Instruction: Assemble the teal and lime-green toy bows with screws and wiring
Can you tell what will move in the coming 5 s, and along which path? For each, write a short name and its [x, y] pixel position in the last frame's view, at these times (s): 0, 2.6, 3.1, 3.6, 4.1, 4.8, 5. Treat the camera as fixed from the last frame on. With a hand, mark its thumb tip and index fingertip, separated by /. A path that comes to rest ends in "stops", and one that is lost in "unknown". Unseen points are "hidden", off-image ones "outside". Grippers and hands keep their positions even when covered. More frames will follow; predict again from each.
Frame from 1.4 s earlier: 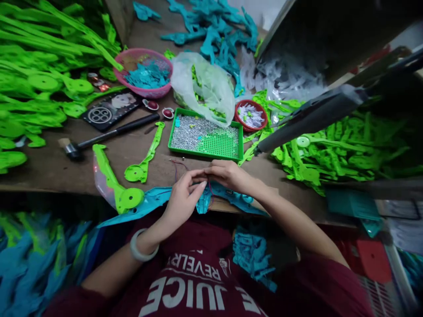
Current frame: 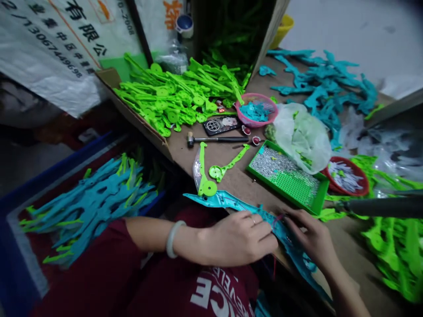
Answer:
teal toy bow body: [272, 225] [261, 219] stops
red and blue wires: [273, 264] [274, 267] [275, 249] [275, 256] [264, 211] [283, 219] [273, 234]
left hand: [267, 240]/[263, 238] [254, 247]/[267, 252] [248, 220]/[259, 224] [249, 225]/[263, 239] [260, 199]/[265, 192] [274, 214]/[281, 214] [268, 218]/[270, 223]

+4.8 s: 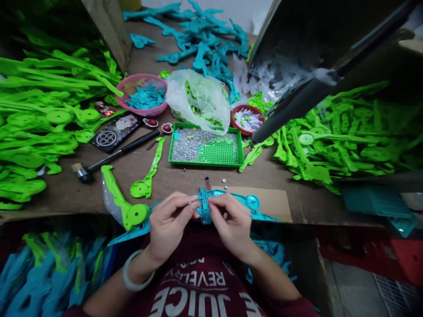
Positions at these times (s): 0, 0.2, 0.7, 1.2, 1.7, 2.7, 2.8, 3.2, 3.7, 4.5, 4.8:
red and blue wires: [204, 203] [196, 227] [209, 235] [207, 230] [212, 232] [204, 233] [207, 236] [205, 239] [198, 231] [177, 184] [177, 184]
gray electric screwdriver: [294, 103] [294, 103] [294, 103] [294, 103] [294, 103] [294, 103] [294, 103] [294, 103] [294, 103] [294, 103] [295, 117]
left hand: [195, 203]/[199, 200] [193, 211]/[195, 214] [209, 219]/[211, 223] [203, 206]/[208, 206] [203, 209]/[205, 197] [206, 206]/[207, 211] [207, 207]/[206, 211] [206, 207]/[206, 210] [205, 208]/[205, 210] [171, 187]/[167, 168] [221, 230]/[233, 222]
right hand: [211, 205]/[206, 205] [210, 223]/[205, 213] [210, 210]/[210, 215] [207, 210]/[210, 219] [212, 212]/[216, 218] [211, 211]/[217, 222] [211, 211]/[217, 222] [210, 212]/[215, 223] [212, 212]/[217, 223] [274, 179]/[279, 171] [263, 146]/[268, 130]

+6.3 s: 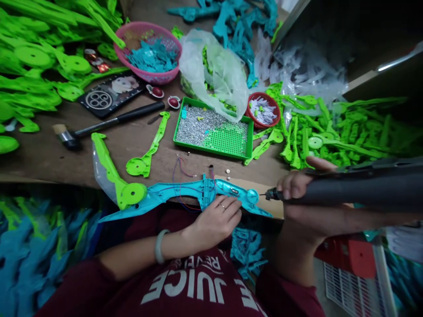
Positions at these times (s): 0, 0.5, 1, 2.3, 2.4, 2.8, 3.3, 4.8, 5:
gray electric screwdriver: [350, 187] [359, 186] [344, 188] [323, 192] [317, 189] [326, 204] [308, 189] [346, 110] [332, 110]
left hand: [237, 219]/[239, 213] [235, 223]/[238, 218] [233, 215]/[238, 207] [226, 202]/[232, 192] [226, 202]/[231, 191] [227, 202]/[232, 195] [226, 202]/[232, 194] [239, 131]/[238, 137] [237, 132]/[235, 138]
right hand: outside/[311, 158] [401, 215]/[297, 159] [371, 216]/[287, 160] [274, 184]/[275, 174] [273, 184]/[274, 174] [284, 192]/[283, 181] [270, 182]/[273, 175] [292, 104]/[286, 99] [296, 105]/[290, 102]

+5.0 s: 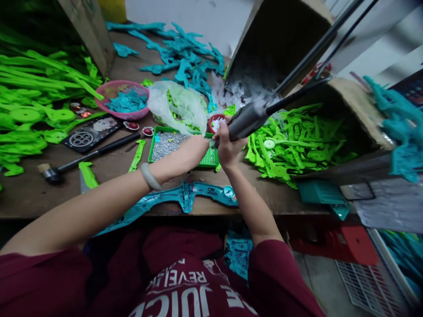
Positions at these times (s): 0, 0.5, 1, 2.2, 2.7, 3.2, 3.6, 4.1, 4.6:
teal toy bow body: [186, 195] [186, 195] [206, 190] [175, 198] [174, 198] [164, 198] [172, 191] [185, 189] [184, 190]
lime-green bow limb with clear blade: [88, 176] [88, 176] [88, 176] [96, 197] [117, 189] [126, 184] [124, 183] stops
gray electric screwdriver: [243, 122] [252, 167] [261, 166] hidden [172, 152] [147, 182] [126, 208] [117, 203] [118, 213]
left hand: [200, 146]/[202, 151] [186, 146]/[189, 147] [205, 194]/[207, 186] [115, 233]/[99, 219] [141, 223]/[129, 202] [151, 218]/[156, 199] [147, 213]/[156, 198] stops
right hand: [224, 121]/[225, 119] [226, 167]/[230, 162] [238, 164]/[236, 161] unknown

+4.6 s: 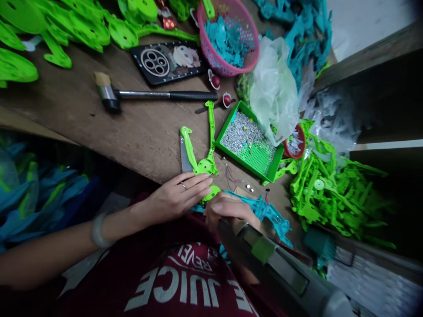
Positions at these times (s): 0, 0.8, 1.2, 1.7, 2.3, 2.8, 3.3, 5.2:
teal toy bow body: [258, 206] [228, 201] stops
lime-green bow limb with clear blade: [188, 154] [188, 150] [190, 157] [191, 158] [211, 194] [192, 158] [190, 157] [197, 174]
gray electric screwdriver: [278, 269] [375, 233] [287, 172] [280, 177] [394, 185] [270, 107] [251, 99] [357, 184]
left hand: [200, 199]/[213, 190] [245, 185]/[244, 182] [201, 191]/[204, 183] [198, 205]/[208, 200] [225, 175]/[228, 152] [210, 218]/[214, 189] [202, 204]/[214, 189] [171, 149]/[172, 132]
right hand: [225, 225]/[216, 209] [346, 218]/[354, 196] [234, 167]/[238, 153] [205, 171]/[214, 158] [310, 165]/[313, 152] [222, 99]/[225, 94] [198, 89]/[207, 89] [266, 174]/[285, 152]

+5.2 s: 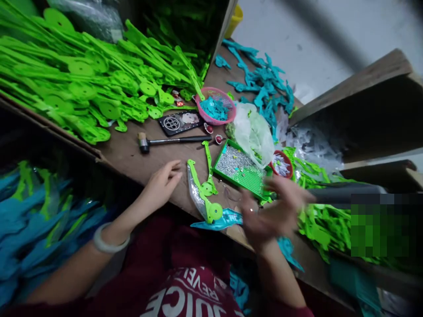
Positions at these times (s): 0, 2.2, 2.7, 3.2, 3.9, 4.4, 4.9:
teal toy bow body: [233, 218] hidden [260, 225] [253, 222] [247, 222] [252, 220] [261, 220]
lime-green bow limb with clear blade: [199, 193] hidden [190, 189] [188, 179] [198, 186] [192, 186] [188, 192]
right hand: [243, 183]/[253, 168] [173, 154]/[172, 152] [199, 158]/[202, 154] [178, 172]/[175, 161] [185, 171]/[172, 164] [218, 156]/[221, 156] [216, 211]/[221, 200]

